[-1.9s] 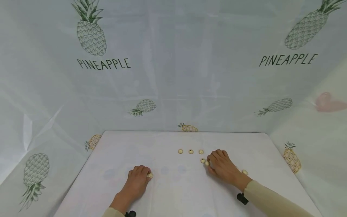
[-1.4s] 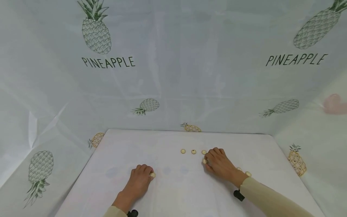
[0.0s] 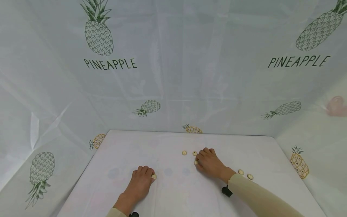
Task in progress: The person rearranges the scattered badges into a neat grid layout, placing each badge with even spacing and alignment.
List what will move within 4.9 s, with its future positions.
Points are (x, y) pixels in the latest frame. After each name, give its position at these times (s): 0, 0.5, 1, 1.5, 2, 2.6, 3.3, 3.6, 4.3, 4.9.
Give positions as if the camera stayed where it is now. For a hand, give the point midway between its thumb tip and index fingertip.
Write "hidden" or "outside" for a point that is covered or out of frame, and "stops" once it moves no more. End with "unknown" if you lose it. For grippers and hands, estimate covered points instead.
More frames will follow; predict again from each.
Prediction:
small round cream badge: hidden hidden hidden hidden (237, 178) (235, 178) (234, 178) (234, 178) (226, 171) (214, 166)
right hand: (198, 165) (199, 165) (202, 162) (227, 166) (245, 175) (239, 182) (238, 182) (238, 182) (231, 174) (219, 168)

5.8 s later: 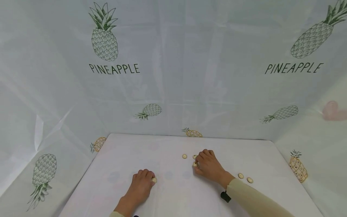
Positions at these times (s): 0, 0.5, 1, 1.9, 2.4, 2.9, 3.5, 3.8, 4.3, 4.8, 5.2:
small round cream badge: (195, 165) (186, 164) stops
right hand: (198, 167) (188, 167) (186, 167) (187, 168) (189, 164) (208, 163) (245, 167) (250, 175) (245, 179) (243, 178) (242, 180)

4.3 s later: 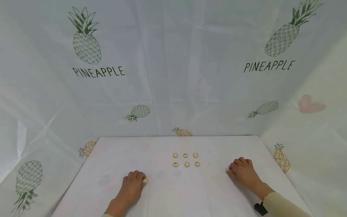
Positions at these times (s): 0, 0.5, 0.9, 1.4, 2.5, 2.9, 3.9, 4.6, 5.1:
small round cream badge: (228, 170) (226, 170) (226, 170) (224, 168) (203, 170) (200, 173) stops
right hand: (232, 173) (229, 172) (229, 174) (227, 171) (205, 171) (203, 174) (201, 176) (201, 176) (208, 172)

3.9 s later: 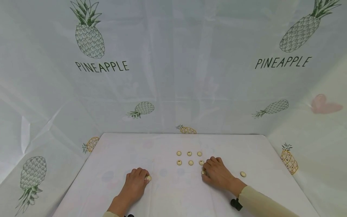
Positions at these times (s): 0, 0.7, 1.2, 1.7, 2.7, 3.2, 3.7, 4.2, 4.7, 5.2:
right hand: (206, 175) (206, 175) (213, 172) (239, 172) (249, 178) (248, 177) (246, 177) (248, 178) (247, 178) (244, 175)

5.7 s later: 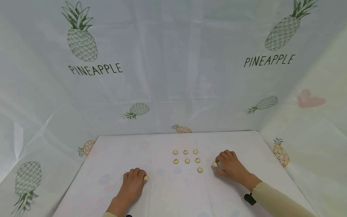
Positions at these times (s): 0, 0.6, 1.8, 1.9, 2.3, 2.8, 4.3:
small round cream badge: (215, 164) (198, 169) (189, 170) stops
small round cream badge: (146, 178) (146, 178) (146, 178) (146, 178) (146, 178) (146, 178) (174, 171)
left hand: (145, 182) (145, 183) (145, 183) (145, 183) (145, 183) (145, 183) (174, 174)
right hand: (219, 168) (201, 171) (192, 173) stops

